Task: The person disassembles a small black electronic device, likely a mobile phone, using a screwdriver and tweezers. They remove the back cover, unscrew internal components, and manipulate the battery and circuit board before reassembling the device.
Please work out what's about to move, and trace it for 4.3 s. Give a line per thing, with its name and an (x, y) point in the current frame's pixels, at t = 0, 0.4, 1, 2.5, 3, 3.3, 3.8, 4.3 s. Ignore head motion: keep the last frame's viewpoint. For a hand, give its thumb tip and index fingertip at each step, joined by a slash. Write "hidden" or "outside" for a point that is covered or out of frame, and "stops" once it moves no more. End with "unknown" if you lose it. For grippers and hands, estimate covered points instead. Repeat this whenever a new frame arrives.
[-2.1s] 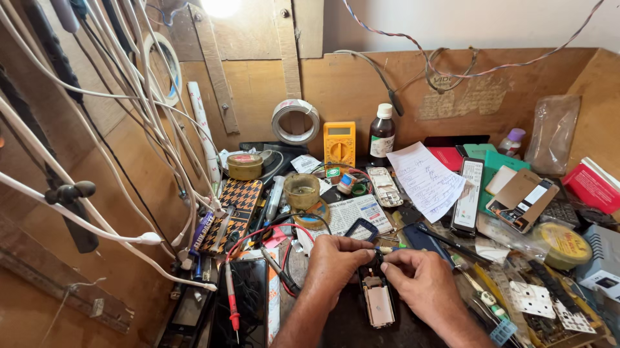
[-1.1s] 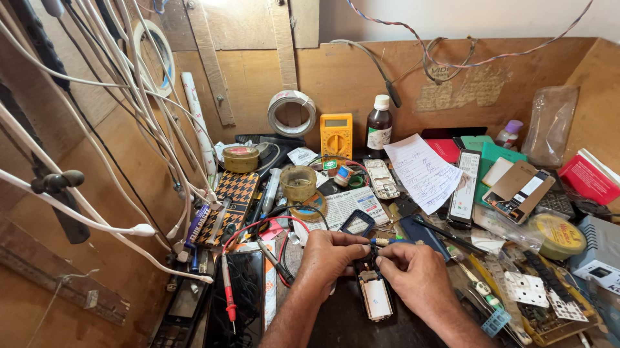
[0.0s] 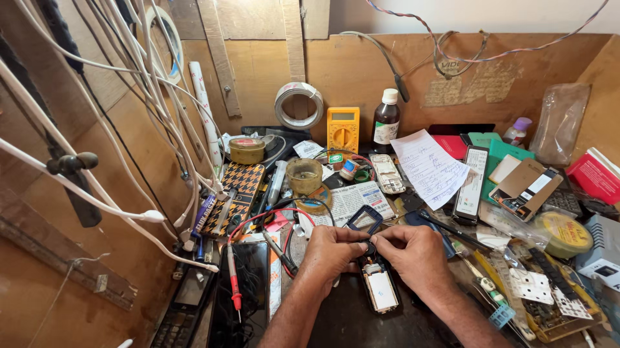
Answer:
left hand: (366, 246)/(368, 239) (365, 248)/(367, 242) (365, 245)/(367, 239) (366, 252)/(368, 237) (365, 252)/(367, 237) (354, 228)/(365, 240) (366, 241)/(369, 239) (370, 248)/(368, 235)
right hand: (375, 240)/(378, 238) (375, 244)/(376, 241) (392, 280)/(392, 265) (383, 316)/(379, 287) (384, 291)/(382, 273) (376, 258)/(379, 249) (397, 245)/(399, 236) (366, 284)/(392, 259)

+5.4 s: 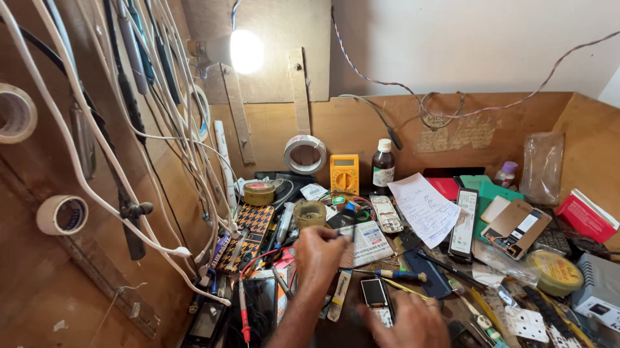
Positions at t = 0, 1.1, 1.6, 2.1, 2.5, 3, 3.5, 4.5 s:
black mobile phone body: (377, 304) (367, 303) (365, 308) (364, 307) (366, 305) (367, 299) stops
phone front cover with keypad: (345, 253) (354, 272) (344, 285) (342, 289) (347, 292) (366, 295) (369, 296) (370, 297)
left hand: (348, 239)/(334, 236) (354, 279)/(353, 271) (346, 294)/(343, 284) (345, 297)/(339, 288) (358, 299)/(337, 286) (376, 311)/(354, 285) (383, 308)/(357, 284) (381, 312)/(371, 288)
right hand: (365, 307)/(397, 286) (398, 297)/(403, 283) (367, 304)/(376, 268) (366, 306)/(381, 263) (384, 286)/(404, 256) (402, 284)/(420, 262) stops

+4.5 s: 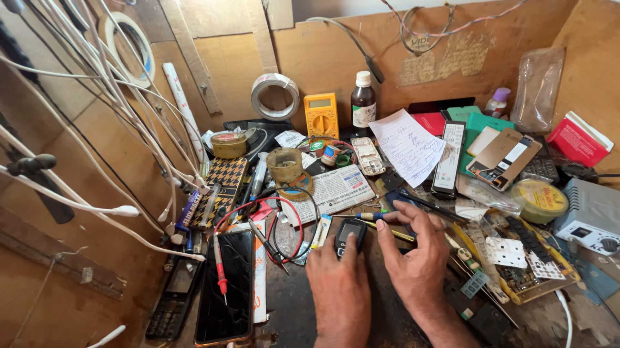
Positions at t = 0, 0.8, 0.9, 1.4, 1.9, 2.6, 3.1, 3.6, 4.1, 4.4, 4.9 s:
black mobile phone body: (349, 245) (350, 247) (349, 247) (350, 248) (350, 255) (350, 263) (351, 262) (347, 259) (341, 246) (350, 253) (358, 235)
phone front cover with keypad: (349, 242) (343, 247) (343, 246) (342, 248) (341, 255) hidden hidden hidden hidden hidden hidden
left hand: (359, 256)/(348, 233) (335, 245)/(344, 223) (335, 246)/(344, 223) (335, 252)/(341, 224) (339, 265)/(339, 220) (348, 258)/(342, 225) (346, 261)/(345, 227) (330, 230)/(339, 226) (331, 234)/(332, 234) (347, 234)/(348, 229) (347, 246)/(349, 238)
right hand: (382, 223)/(397, 203) (341, 292)/(357, 206) (341, 290)/(358, 204) (341, 291)/(355, 206) (345, 300)/(351, 215) (353, 242)/(353, 229) (354, 244)/(355, 230) (343, 246)/(352, 238) (335, 241)/(347, 240) (350, 230)/(352, 223) (374, 214)/(375, 213)

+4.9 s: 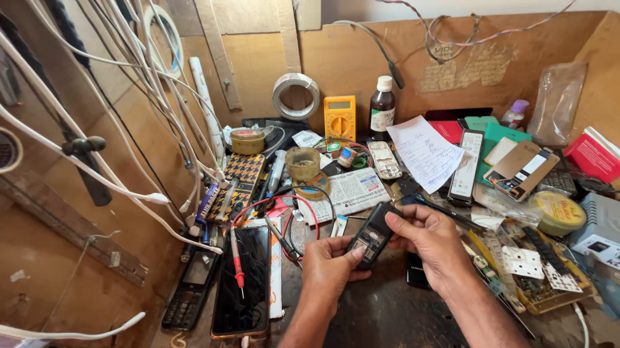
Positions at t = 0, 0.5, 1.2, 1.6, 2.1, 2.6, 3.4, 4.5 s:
black mobile phone body: (373, 237) (376, 239) (375, 228) (370, 234) (368, 258) (371, 251) (361, 243) (357, 250)
left hand: (363, 247)/(363, 239) (365, 249)/(365, 230) (344, 223)/(351, 212) (364, 228)/(359, 213) (361, 250)/(353, 228) (362, 254)/(360, 245) (343, 232)/(344, 229) (342, 234)/(343, 229)
right hand: (391, 217)/(391, 215) (388, 237)/(386, 223) (393, 223)/(385, 224) (388, 229)/(376, 235) (373, 233)/(370, 227) (383, 234)/(376, 233) (393, 235)/(380, 239) (371, 276)/(376, 250)

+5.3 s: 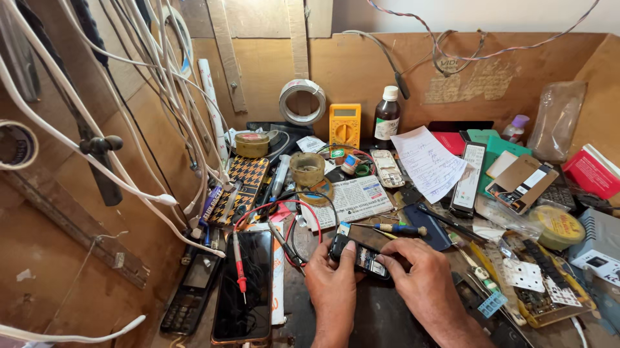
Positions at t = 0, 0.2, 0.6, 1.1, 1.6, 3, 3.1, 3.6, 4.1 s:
black mobile phone body: (363, 258) (363, 258) (363, 259) (365, 259) (365, 259) (388, 259) (386, 258) (383, 257) (367, 255)
left hand: (350, 244)/(346, 240) (349, 244)/(346, 239) (348, 244)/(346, 241) (351, 245)/(349, 244) (351, 244)/(350, 243) (389, 262)/(381, 249) (385, 267)/(386, 260) (373, 267)/(378, 258) (365, 267)/(368, 251)
right hand: (383, 258)/(388, 252) (387, 257)/(390, 244) (379, 282)/(388, 251) (383, 286)/(385, 259) (381, 283)/(385, 257) (403, 231)/(400, 238) (412, 232)/(407, 236) (401, 235)/(395, 237) (400, 238)/(398, 231)

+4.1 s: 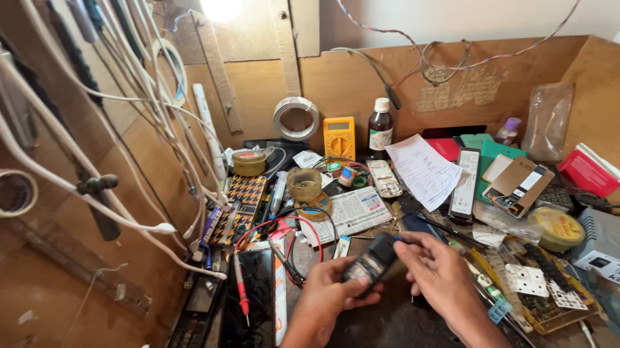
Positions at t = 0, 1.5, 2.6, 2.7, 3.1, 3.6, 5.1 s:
black mobile phone body: (369, 266) (343, 264) (333, 257) (333, 258) (335, 260) (339, 260) (349, 266)
thin yellow screwdriver: hidden (381, 261) hidden hidden (401, 273) stops
dark blue phone back cover: (418, 224) (418, 224) (374, 239) (364, 248) (367, 264) (367, 264) hidden
left hand: (368, 278)/(370, 261) (355, 254)/(341, 225) (340, 245)/(324, 220) (339, 248)/(324, 221) (342, 245)/(326, 223) (348, 246)/(334, 223) (354, 256)/(358, 237)
right hand: (401, 248)/(400, 240) (389, 268)/(390, 246) (388, 257)/(390, 252) (370, 270)/(372, 260) (447, 237)/(444, 230) (430, 244)/(439, 239) (355, 236)/(353, 238)

